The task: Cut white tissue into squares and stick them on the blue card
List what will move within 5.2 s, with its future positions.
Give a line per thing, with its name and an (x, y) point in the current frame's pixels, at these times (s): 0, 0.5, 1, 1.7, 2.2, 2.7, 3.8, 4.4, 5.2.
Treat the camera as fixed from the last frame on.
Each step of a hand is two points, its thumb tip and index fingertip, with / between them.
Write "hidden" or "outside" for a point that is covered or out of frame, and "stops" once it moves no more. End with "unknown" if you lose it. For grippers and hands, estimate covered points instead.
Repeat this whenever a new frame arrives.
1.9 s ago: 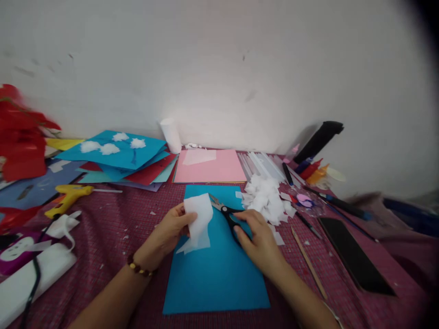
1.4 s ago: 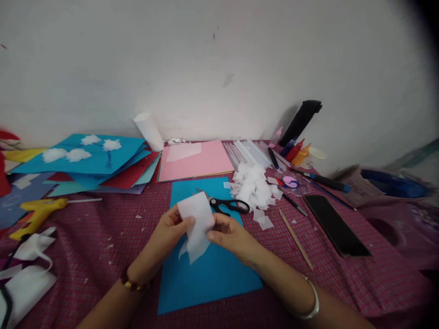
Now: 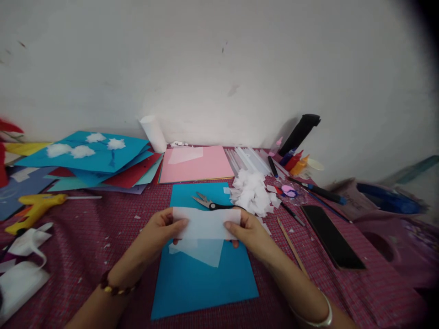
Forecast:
black-handled scissors: (213, 206) (213, 206) (213, 206) (213, 206) (213, 206) (213, 206) (213, 206) (214, 213) (208, 238)
white tissue piece: (206, 224) (208, 228) (206, 229) (204, 230) (200, 223) (199, 226) hidden (162, 203) (155, 200)
left hand: (189, 222)/(188, 222) (181, 226)/(182, 228) (176, 230)/(176, 235) (176, 221)/(173, 235) (183, 215)/(180, 206) (186, 218)/(182, 211) unknown
right hand: (223, 224)/(225, 224) (232, 223)/(233, 227) (233, 226)/(236, 234) (234, 228)/(233, 235) (220, 233)/(219, 217) (218, 238)/(222, 241) (221, 235)/(215, 227) (232, 227)/(220, 209) (240, 253)/(212, 238)

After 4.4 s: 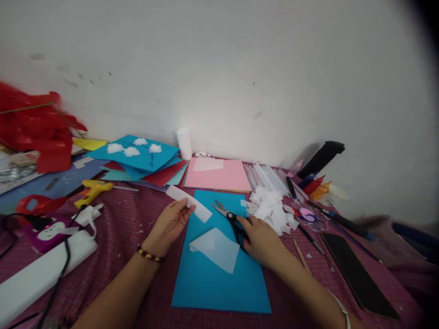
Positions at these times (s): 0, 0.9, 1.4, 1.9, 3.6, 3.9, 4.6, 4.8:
black-handled scissors: (233, 220) (235, 237) (232, 240) (230, 239) (227, 234) (226, 234) (230, 235) (230, 235)
white tissue piece: (190, 202) (184, 199) (187, 201) (193, 205) (208, 214) (207, 214) (213, 217) (214, 218)
left hand: (188, 201)/(183, 202) (178, 199)/(178, 196) (181, 200)/(180, 198) (190, 202)/(187, 202) (210, 213)/(209, 215) (210, 212)/(208, 217) (218, 220)/(212, 233) (221, 223)/(209, 236)
right hand: (248, 238)/(237, 218) (260, 258)/(231, 241) (258, 260)/(232, 243) (255, 257)/(228, 246) (248, 246)/(225, 244) (245, 250)/(226, 247) (247, 245)/(229, 242) (250, 243)/(229, 245)

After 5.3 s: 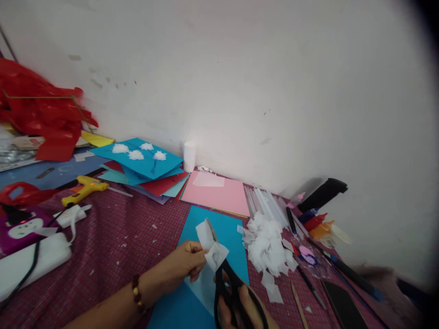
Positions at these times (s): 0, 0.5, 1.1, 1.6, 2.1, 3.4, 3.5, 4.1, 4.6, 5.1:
black-handled scissors: (224, 268) (262, 245) (265, 253) (261, 252) (257, 266) (251, 297) stops
white tissue piece: (210, 244) (232, 230) (244, 242) (195, 224) (188, 210) stops
white tissue piece: (202, 288) (202, 288) (202, 288) (202, 288) (209, 277) (232, 266) (231, 265) (236, 266) (234, 268) (226, 252)
left hand: (213, 257)/(197, 269) (192, 217)/(185, 218) (251, 244)/(241, 246) (215, 218)/(219, 209) (211, 278)/(208, 275) (220, 258)/(217, 256) (219, 255)/(214, 258) (217, 250)/(216, 255) (217, 256)/(213, 249) (216, 243)/(213, 240)
right hand: (240, 285)/(218, 279) (279, 262)/(258, 257) (277, 271)/(254, 258) (270, 268)/(253, 260) (254, 273)/(244, 258) (252, 269)/(245, 264) (252, 268)/(246, 265) (264, 270)/(265, 275) (266, 270)/(261, 279) (247, 273)/(244, 262)

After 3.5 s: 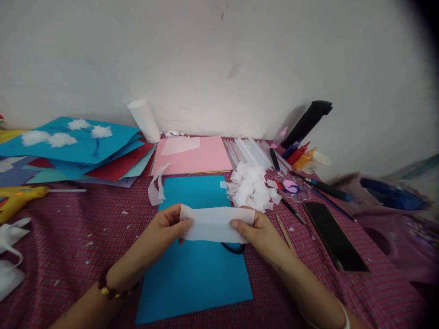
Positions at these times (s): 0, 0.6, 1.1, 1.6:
white tissue piece: (214, 224) (216, 225) (215, 227) (206, 214)
left hand: (194, 222)/(191, 226) (187, 220)/(186, 226) (191, 225)/(186, 219) (188, 212)/(186, 209)
right hand: (231, 223)/(228, 219) (244, 220)/(244, 225) (245, 220)/(240, 230) (227, 227)/(226, 218)

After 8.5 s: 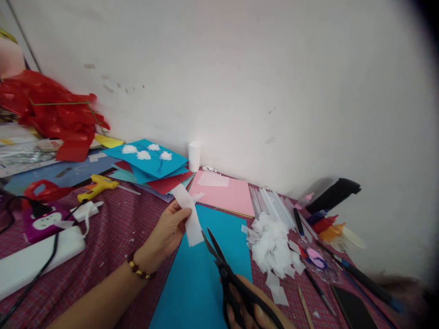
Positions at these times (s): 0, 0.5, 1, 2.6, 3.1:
black-handled scissors: hidden (223, 274) (223, 269) (236, 278) (230, 262)
white tissue piece: (189, 213) (189, 214) (198, 221) (216, 245) (217, 259)
left hand: (195, 209)/(190, 203) (195, 210)/(191, 204) (200, 217)/(196, 207) (209, 221)/(212, 228) (213, 231)/(209, 240)

